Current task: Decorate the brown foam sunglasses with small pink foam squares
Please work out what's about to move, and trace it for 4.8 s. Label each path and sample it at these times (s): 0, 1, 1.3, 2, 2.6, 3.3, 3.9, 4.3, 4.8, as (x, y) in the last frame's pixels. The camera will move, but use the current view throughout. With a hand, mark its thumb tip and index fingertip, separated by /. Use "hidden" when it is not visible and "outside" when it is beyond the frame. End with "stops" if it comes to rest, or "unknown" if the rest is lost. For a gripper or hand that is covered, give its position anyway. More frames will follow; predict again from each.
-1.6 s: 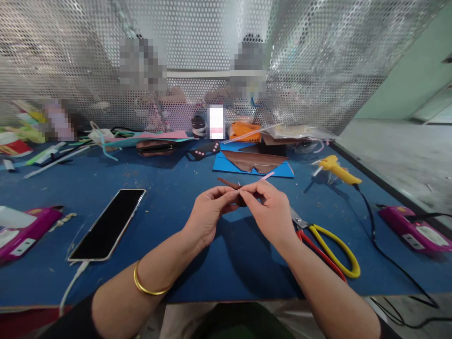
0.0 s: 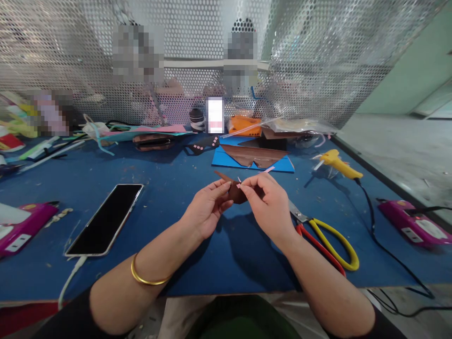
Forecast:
right hand: (243, 186)/(243, 192) (242, 187)/(241, 192) (242, 187)/(242, 192) (242, 187)/(243, 190) (241, 188)/(243, 180) stops

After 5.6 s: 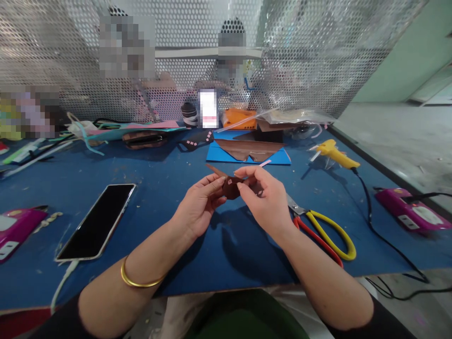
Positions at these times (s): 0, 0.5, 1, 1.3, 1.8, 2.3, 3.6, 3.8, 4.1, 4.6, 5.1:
brown foam sunglasses: (235, 187) (228, 179) (231, 171) (232, 177) (232, 173) (232, 179) (232, 180) (232, 180) (233, 181) (234, 178) (235, 176)
right hand: (239, 185)/(236, 176) (237, 183)/(235, 184) (240, 180)/(235, 185) (238, 182)/(235, 186) (237, 183)/(234, 186) (237, 183)/(235, 185) (237, 184)/(235, 186) (237, 184)/(235, 186) (239, 182)/(237, 184) (242, 185)/(238, 191) (240, 185)/(236, 192)

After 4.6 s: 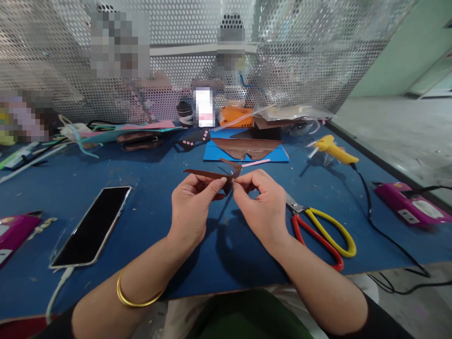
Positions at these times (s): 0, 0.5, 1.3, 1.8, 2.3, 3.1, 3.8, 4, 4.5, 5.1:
brown foam sunglasses: (230, 178) (232, 176) (231, 184) (235, 187) (233, 184) (229, 186) (233, 187) (235, 182) (234, 165) (232, 167)
yellow hot glue gun: (334, 151) (334, 151) (334, 151) (334, 151) (334, 151) (334, 151) (334, 151) (334, 151) (334, 151) (327, 144)
small pink foam square: hidden hidden (228, 180) (229, 181) hidden hidden (223, 181) (222, 177) (210, 166) (208, 166)
left hand: (226, 179)/(221, 179) (228, 180)/(223, 180) (222, 174)/(218, 181) (224, 176)/(220, 183) (223, 172)/(222, 180) (223, 174)/(223, 183) (218, 172)/(220, 179) (218, 173)/(219, 174) (204, 168)/(204, 165) (202, 170)/(202, 166)
right hand: (239, 184)/(235, 191) (237, 185)/(233, 192) (234, 177)/(231, 169) (235, 174)/(231, 171) (236, 175)/(233, 172) (233, 177)/(230, 172) (234, 175)/(231, 170) (239, 169)/(237, 161) (306, 210)/(304, 203) (331, 154)/(333, 148)

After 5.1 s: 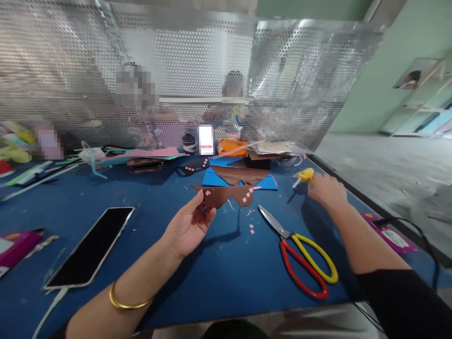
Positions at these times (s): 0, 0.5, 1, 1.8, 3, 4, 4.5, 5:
brown foam sunglasses: (228, 194) (230, 197) (233, 196) (238, 200) stops
yellow hot glue gun: (308, 176) (311, 178) (365, 172) (244, 243) stops
small pink foam square: (208, 192) (210, 193) (210, 193) (216, 197) stops
left hand: (202, 195)/(203, 192) (203, 195)/(205, 192) (203, 196)/(206, 193) (211, 199)/(211, 196) stops
right hand: (313, 185)/(314, 180) (314, 185)/(315, 177) (341, 177)/(338, 172) (241, 249)/(244, 243) stops

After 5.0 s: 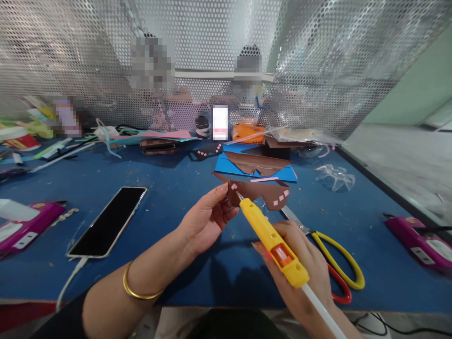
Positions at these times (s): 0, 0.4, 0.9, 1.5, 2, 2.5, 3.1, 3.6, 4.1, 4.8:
yellow hot glue gun: (273, 242) (274, 245) (275, 243) (274, 242) (274, 245) (275, 242) (275, 241) (278, 244) (274, 244) (294, 256)
right hand: (259, 240)/(264, 239) (259, 244)/(265, 244) (260, 240)/(267, 238) (259, 240)/(266, 240) (259, 242)/(265, 242) (261, 240)/(268, 240) (261, 240)/(268, 242) (264, 241)/(271, 242) (261, 242)/(267, 243) (274, 246)/(277, 242)

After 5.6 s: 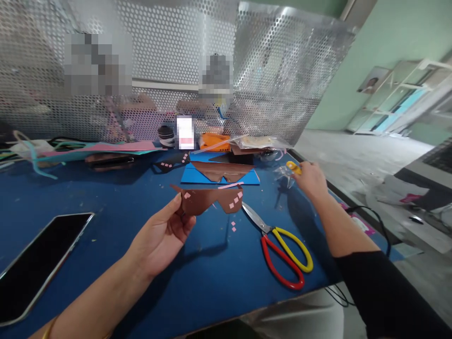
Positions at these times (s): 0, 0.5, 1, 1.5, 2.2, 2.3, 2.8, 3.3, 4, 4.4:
brown foam sunglasses: (212, 199) (211, 198) (206, 193) (207, 194) (206, 197) (207, 198) (209, 203) (204, 206) stops
yellow hot glue gun: (295, 169) (290, 174) (287, 182) stops
small pink foam square: (233, 223) (233, 223) (233, 223) (233, 225) (242, 223) (241, 222) (201, 203) (199, 207) (198, 205) (196, 206)
left hand: (180, 200)/(181, 192) (180, 198)/(181, 192) (174, 193)/(174, 190) (176, 193)/(177, 191) (177, 193)/(179, 192) (179, 194)/(180, 192) (187, 198)/(189, 197) (187, 199)/(188, 200) stops
right hand: (292, 174)/(297, 168) (294, 178)/(298, 171) (239, 222)/(235, 224) (238, 223)/(234, 226) (243, 223)/(244, 221) (245, 220)/(248, 217) (207, 201)/(208, 192) (206, 202)/(207, 208) (202, 202)/(204, 200) (197, 205)/(201, 203)

